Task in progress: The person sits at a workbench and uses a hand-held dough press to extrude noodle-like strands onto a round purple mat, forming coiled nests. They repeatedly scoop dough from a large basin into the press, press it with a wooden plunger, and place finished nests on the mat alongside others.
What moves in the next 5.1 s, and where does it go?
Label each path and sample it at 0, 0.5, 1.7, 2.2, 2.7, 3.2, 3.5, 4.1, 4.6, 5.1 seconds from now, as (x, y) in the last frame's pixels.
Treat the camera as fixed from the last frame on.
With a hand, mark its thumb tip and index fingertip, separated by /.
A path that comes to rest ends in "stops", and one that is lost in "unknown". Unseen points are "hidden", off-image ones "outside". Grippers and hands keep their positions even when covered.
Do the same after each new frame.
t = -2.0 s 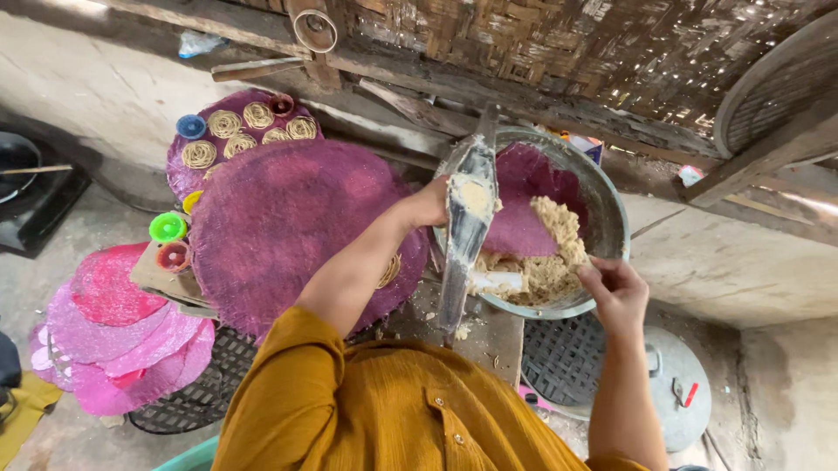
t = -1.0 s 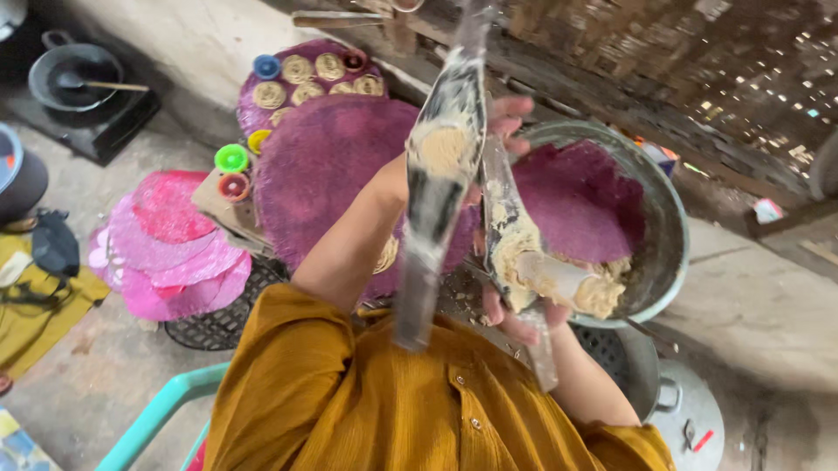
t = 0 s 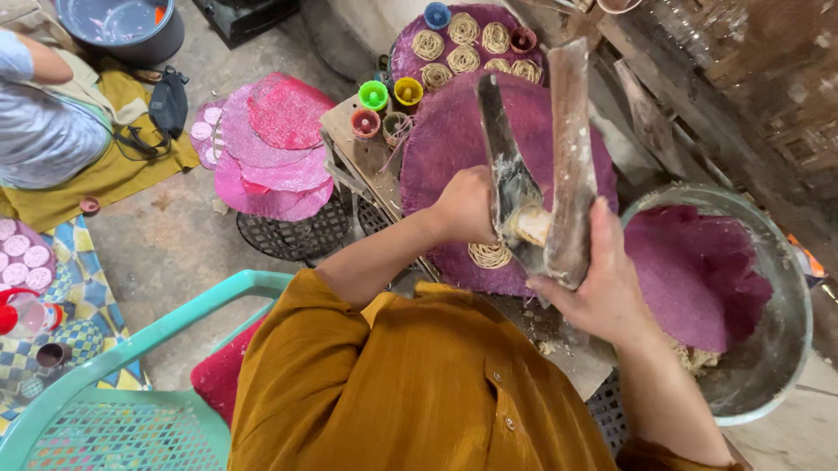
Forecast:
dough press barrel with dark wooden handles: (516, 209) (509, 226) (441, 179) (468, 205) (502, 185) (499, 185) (485, 163) (537, 176) (550, 193) (563, 187)
wooden plunger with white shaft: (566, 216) (583, 207) (501, 190) (515, 210) (537, 176) (544, 191) (533, 173) (579, 189) (586, 200) (603, 198)
left hand: (512, 227)/(515, 195) (466, 134)/(505, 9) (309, 23)/outside (374, 57)/(439, 34) (425, 15)/outside (412, 16)/outside outside (479, 0)/outside (514, 19)/(569, 10) (509, 9)/outside
right hand: (537, 285)/(612, 202) (651, 280)/(542, 270) (556, 277)/(541, 254) (572, 286)/(546, 262) (585, 234)/(564, 253) (596, 255)/(580, 259) (580, 246)/(577, 236) (628, 262)/(596, 260) (625, 253)/(608, 282) (638, 260)/(638, 259)

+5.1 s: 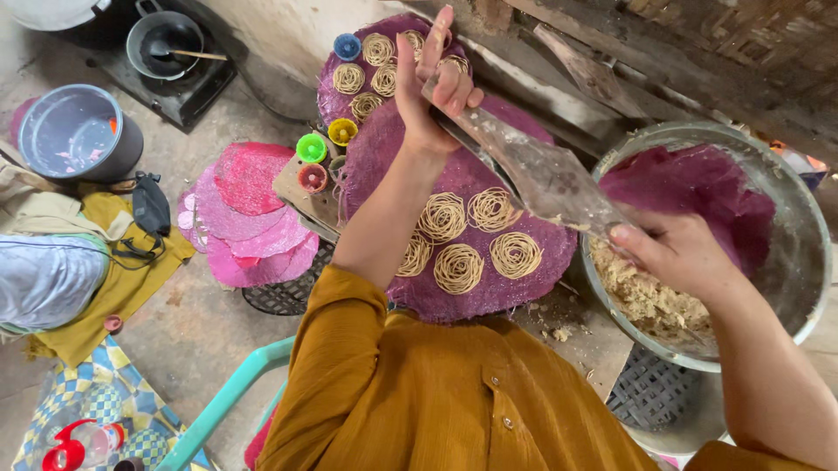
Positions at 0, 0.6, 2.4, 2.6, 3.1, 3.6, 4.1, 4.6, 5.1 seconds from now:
dough press barrel with dark wooden handles: (508, 183) (499, 193) (680, 300) (624, 254) (555, 253) (564, 258) (562, 254) (547, 238) (621, 260)
wooden plunger with white shaft: (550, 181) (535, 199) outside (763, 291) (618, 304) (615, 300) (604, 288) (586, 280) (614, 298)
long wooden dough spatula: (634, 283) (634, 283) (634, 283) (665, 304) (732, 352) (664, 302) (649, 315) (719, 338) (816, 314)
left hand: (389, 36)/(440, 4) (409, 60)/(461, 38) (678, 313)/(684, 290) (659, 266)/(690, 253) (563, 258)/(588, 238) (573, 295)/(584, 250) (577, 278)/(582, 225) (555, 263)/(560, 224) (618, 268)/(629, 238)
right hand: (607, 228)/(613, 222) (584, 245)/(583, 234) outside (749, 327)/(784, 307) (684, 327)/(688, 327) (653, 299)/(640, 288) (611, 301)/(616, 303) (697, 343)/(694, 330) (781, 324)/(783, 285)

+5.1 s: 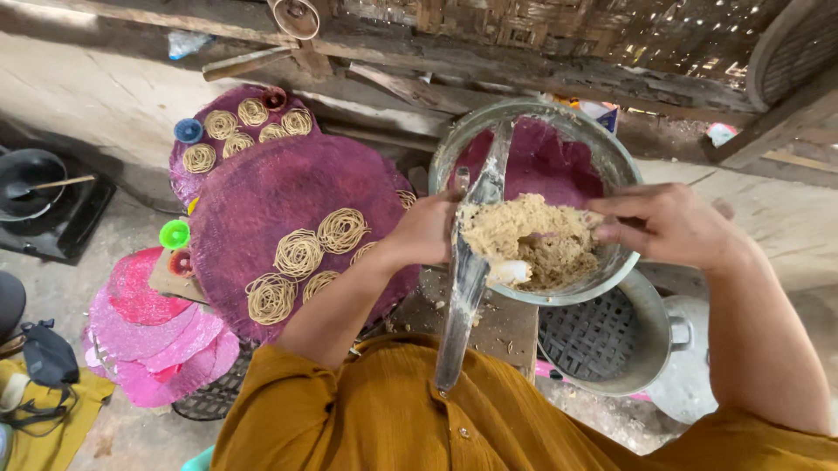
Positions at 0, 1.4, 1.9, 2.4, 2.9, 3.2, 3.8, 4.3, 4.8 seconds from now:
dough press barrel with dark wooden handles: (474, 235) (466, 201) (455, 188) (484, 206) (475, 176) (494, 200) (482, 185) (485, 187) (495, 194)
wooden plunger with white shaft: (482, 271) (458, 251) (474, 240) (460, 257) (493, 258) (464, 261) (483, 257) (490, 251) (498, 254)
long wooden dough spatula: (600, 222) (615, 211) (610, 200) (569, 201) (546, 207) (555, 240) (571, 261) (573, 244) (602, 223)
left hand: (472, 243)/(474, 215) (452, 213)/(451, 199) (448, 190)/(442, 184) (468, 211)/(468, 196) (470, 185)/(461, 169) (475, 207)/(477, 193) (477, 197)/(473, 184) (481, 202)/(476, 189) (490, 210)/(488, 191)
right hand: (599, 240)/(591, 209) (576, 217)/(585, 210) (600, 212)/(615, 191) (535, 213)/(536, 201) (553, 217)/(552, 215) (554, 247)/(557, 246) (564, 251)/(576, 246) (569, 246)/(576, 240) (595, 230)/(603, 222)

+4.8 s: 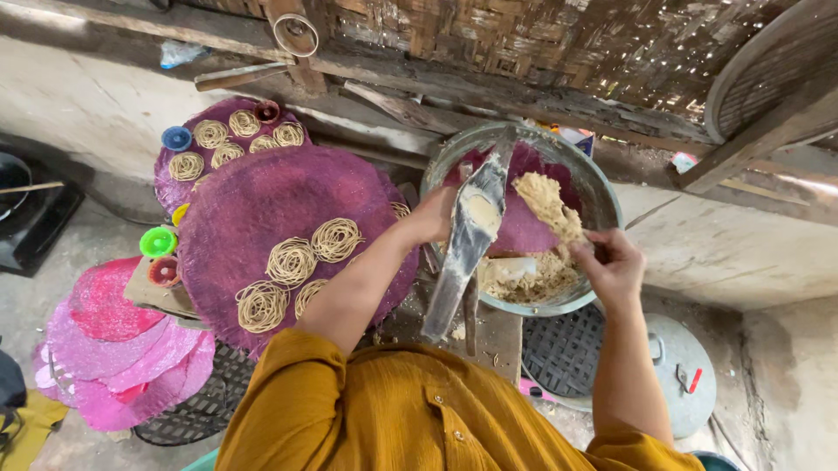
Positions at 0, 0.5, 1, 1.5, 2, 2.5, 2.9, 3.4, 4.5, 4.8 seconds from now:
dough press barrel with dark wooden handles: (479, 212) (446, 191) (397, 158) (363, 147) (402, 234) (419, 243) (413, 215) (421, 202) (404, 215) (417, 224)
wooden plunger with white shaft: (482, 270) (473, 269) (456, 252) (460, 241) (528, 214) (447, 228) (462, 199) (450, 174) (431, 195) (450, 211)
long wooden dough spatula: (579, 241) (585, 255) (547, 276) (544, 300) stops
left hand: (474, 227)/(472, 209) (470, 218)/(478, 190) (430, 195)/(436, 171) (405, 184)/(415, 158) (411, 257)/(420, 206) (419, 256)/(420, 232) (376, 194)/(403, 100) (290, 60)/(352, 35) (243, 86)/(298, 55) (283, 107)/(339, 79)
right hand: (573, 247)/(580, 240) (574, 259)/(583, 255) (532, 280)/(542, 272) (527, 289)/(501, 261) (513, 257)/(526, 198) (442, 289)/(472, 218) (510, 274)/(452, 246) (510, 208)/(471, 216) (490, 246)/(484, 235) (500, 257)/(497, 250)

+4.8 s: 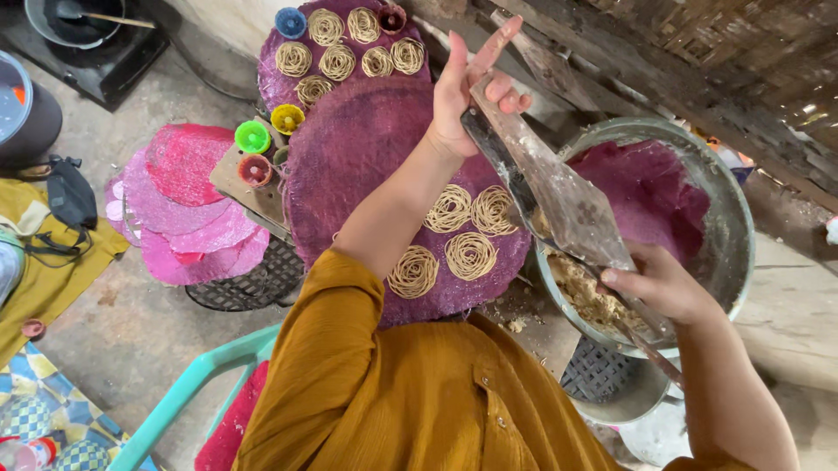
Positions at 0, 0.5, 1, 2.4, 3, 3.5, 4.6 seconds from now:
dough press barrel with dark wooden handles: (534, 212) (538, 186) (500, 134) (510, 150) (434, 127) (432, 130) (481, 140)
wooden plunger with white shaft: (579, 212) (578, 178) (532, 118) (542, 146) (458, 111) (458, 116) (498, 127)
left hand: (444, 32)/(518, 13) outside unknown
right hand: (606, 276)/(598, 261) (624, 244)/(593, 231) (572, 171)/(551, 198) (586, 196)/(578, 186) (513, 151)/(508, 181) (520, 160)/(513, 156) (547, 185)/(536, 180)

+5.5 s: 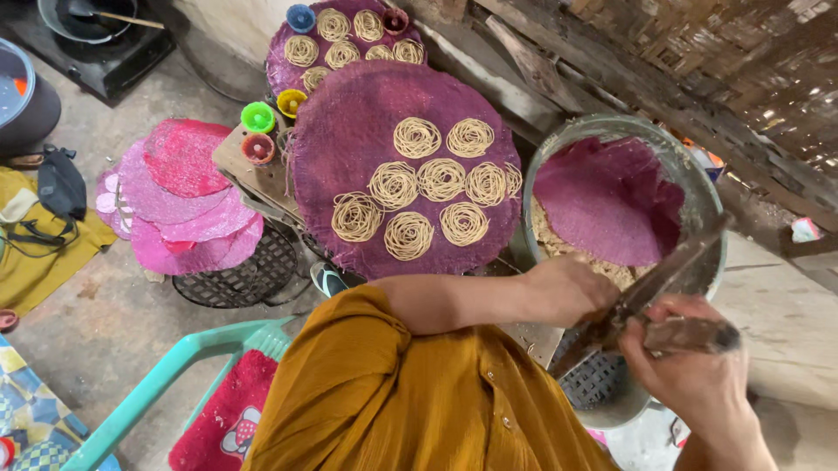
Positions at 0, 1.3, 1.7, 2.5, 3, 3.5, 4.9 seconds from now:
dough press barrel with dark wooden handles: (631, 304) (499, 216) (515, 247) (565, 239) (574, 219) (579, 216) (576, 239)
wooden plunger with white shaft: (678, 335) (566, 247) (556, 269) (556, 276) (539, 252) (545, 258) (535, 267)
long wooden dough spatula: hidden (626, 327) (597, 303) (716, 302) (703, 266) (815, 283) (708, 275)
left hand: (600, 314)/(597, 302) (513, 222)/(532, 195) (523, 268)/(533, 234) (556, 248)/(562, 222) (559, 233)/(558, 210) (567, 226)/(560, 208) (554, 241)/(556, 225)
right hand: (633, 322)/(658, 310) (607, 308)/(614, 320) (580, 296)/(584, 299) (714, 319)/(701, 298) (648, 253)/(654, 251) (752, 261)/(771, 266) (662, 271)/(657, 259)

